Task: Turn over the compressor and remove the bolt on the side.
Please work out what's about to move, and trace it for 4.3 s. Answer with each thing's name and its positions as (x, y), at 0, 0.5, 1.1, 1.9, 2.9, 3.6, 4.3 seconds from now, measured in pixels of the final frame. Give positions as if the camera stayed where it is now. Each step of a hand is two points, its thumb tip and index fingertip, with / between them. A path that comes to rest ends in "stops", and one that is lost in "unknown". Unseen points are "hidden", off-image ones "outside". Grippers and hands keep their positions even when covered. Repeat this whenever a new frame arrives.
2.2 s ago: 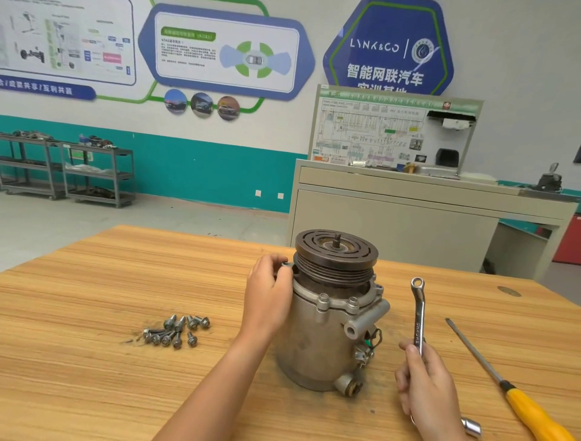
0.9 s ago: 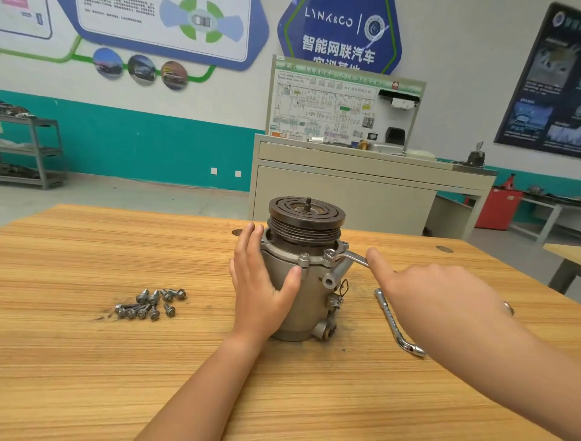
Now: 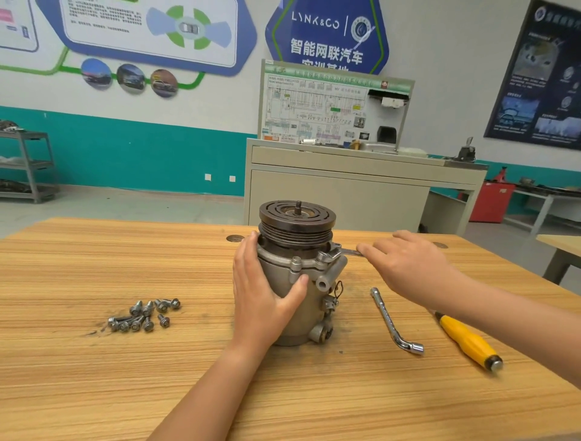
silver offset ring wrench: (361, 254) (387, 230) (363, 260) (352, 256) (354, 227) (349, 257) (352, 243)
left hand: (308, 275)/(261, 228) (304, 277)/(259, 231) (295, 275)/(252, 232) (293, 274)/(256, 233) (287, 273)/(255, 234) (282, 268)/(254, 235) (296, 278)/(257, 232)
right hand: (387, 268)/(361, 245) (380, 239)/(370, 232) (380, 258)/(340, 224) (355, 251)/(335, 237) (354, 238)/(347, 222) (364, 256)/(346, 247) (375, 242)/(349, 223)

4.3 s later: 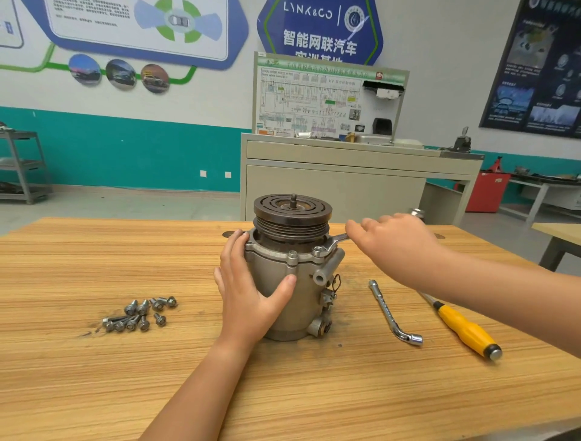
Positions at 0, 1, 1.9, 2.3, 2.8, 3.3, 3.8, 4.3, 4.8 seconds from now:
silver offset ring wrench: (349, 236) (364, 252) (336, 229) (376, 226) (354, 252) (349, 234) (379, 232) (351, 253) (340, 232)
right hand: (372, 235)/(345, 215) (383, 256)/(356, 234) (371, 225)/(350, 221) (375, 240)/(362, 222) (391, 260)/(353, 233) (369, 228)/(350, 224) (378, 247)/(368, 222) (382, 255)/(346, 226) (356, 229)/(337, 221)

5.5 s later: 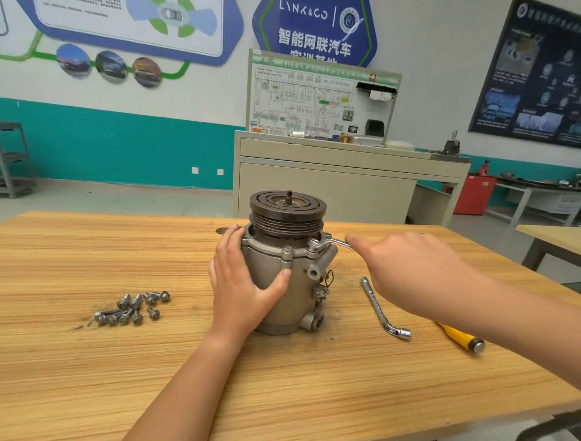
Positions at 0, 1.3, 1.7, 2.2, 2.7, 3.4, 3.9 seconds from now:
silver offset ring wrench: (352, 247) (367, 249) (360, 252) (343, 244) (334, 232) (356, 253) (352, 238)
right hand: (375, 248)/(340, 222) (364, 251)/(363, 251) (381, 253)/(359, 246) (366, 249)/(353, 240) (347, 227)/(338, 226) (364, 254)/(340, 235) (369, 230)/(353, 226)

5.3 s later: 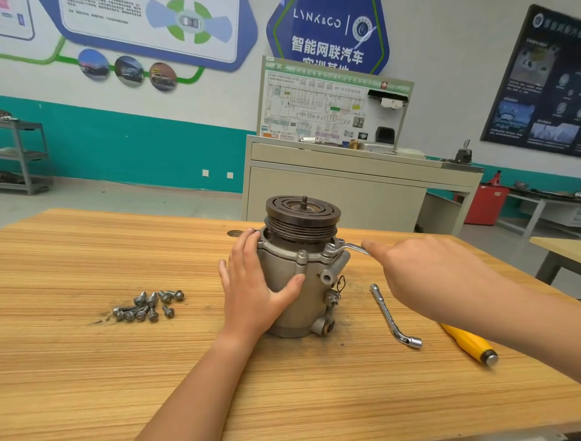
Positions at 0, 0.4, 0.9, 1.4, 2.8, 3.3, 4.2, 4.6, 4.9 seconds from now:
silver offset ring wrench: (366, 252) (358, 252) (346, 234) (383, 257) (345, 235) (394, 264) (366, 248) (352, 228) (393, 245)
right hand: (390, 250)/(350, 222) (375, 258)/(350, 231) (361, 230)/(350, 226) (389, 260)/(378, 258) (367, 235)/(347, 223) (393, 275)/(376, 245) (388, 245)/(354, 228) (363, 220)/(344, 203) (391, 257)/(366, 228)

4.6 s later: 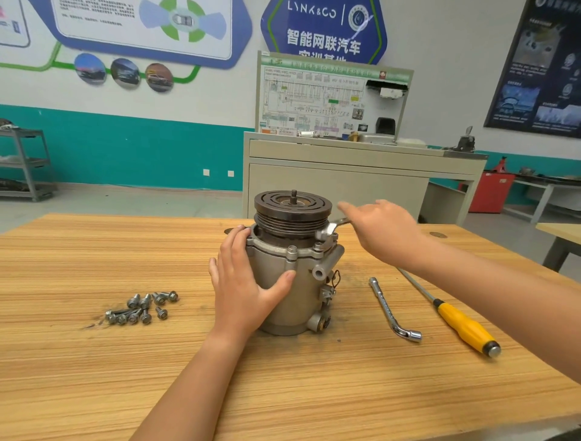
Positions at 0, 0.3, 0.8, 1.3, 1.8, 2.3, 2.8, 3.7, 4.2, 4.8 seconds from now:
silver offset ring wrench: (346, 221) (384, 237) (357, 247) (356, 241) (349, 215) (366, 250) (360, 235) (381, 257) (370, 250) (347, 231)
right hand: (356, 212)/(336, 196) (382, 249)/(357, 221) (385, 252)/(357, 229) (361, 246)/(362, 243) (348, 214)/(347, 208) (371, 250)/(357, 243) (379, 228)/(357, 219) (388, 254)/(365, 246) (389, 251)/(364, 242) (363, 226)/(353, 225)

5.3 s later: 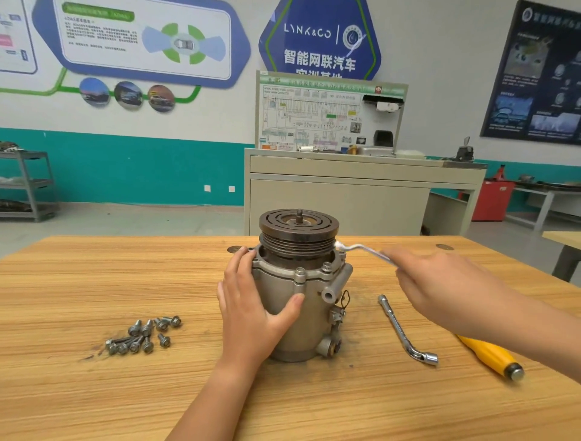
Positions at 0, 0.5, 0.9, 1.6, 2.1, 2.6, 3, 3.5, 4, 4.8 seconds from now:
silver offset ring wrench: (388, 259) (366, 270) (350, 247) (375, 269) (369, 245) (403, 214) (380, 270) (371, 323) (371, 264) (348, 247)
right hand: (388, 260)/(367, 240) (395, 277)/(358, 245) (372, 242)/(357, 238) (401, 272)/(367, 252) (390, 235)/(373, 230) (394, 230)/(384, 216) (398, 271)/(372, 259) (375, 326)/(384, 335) (373, 265)/(381, 275) (358, 245)/(352, 243)

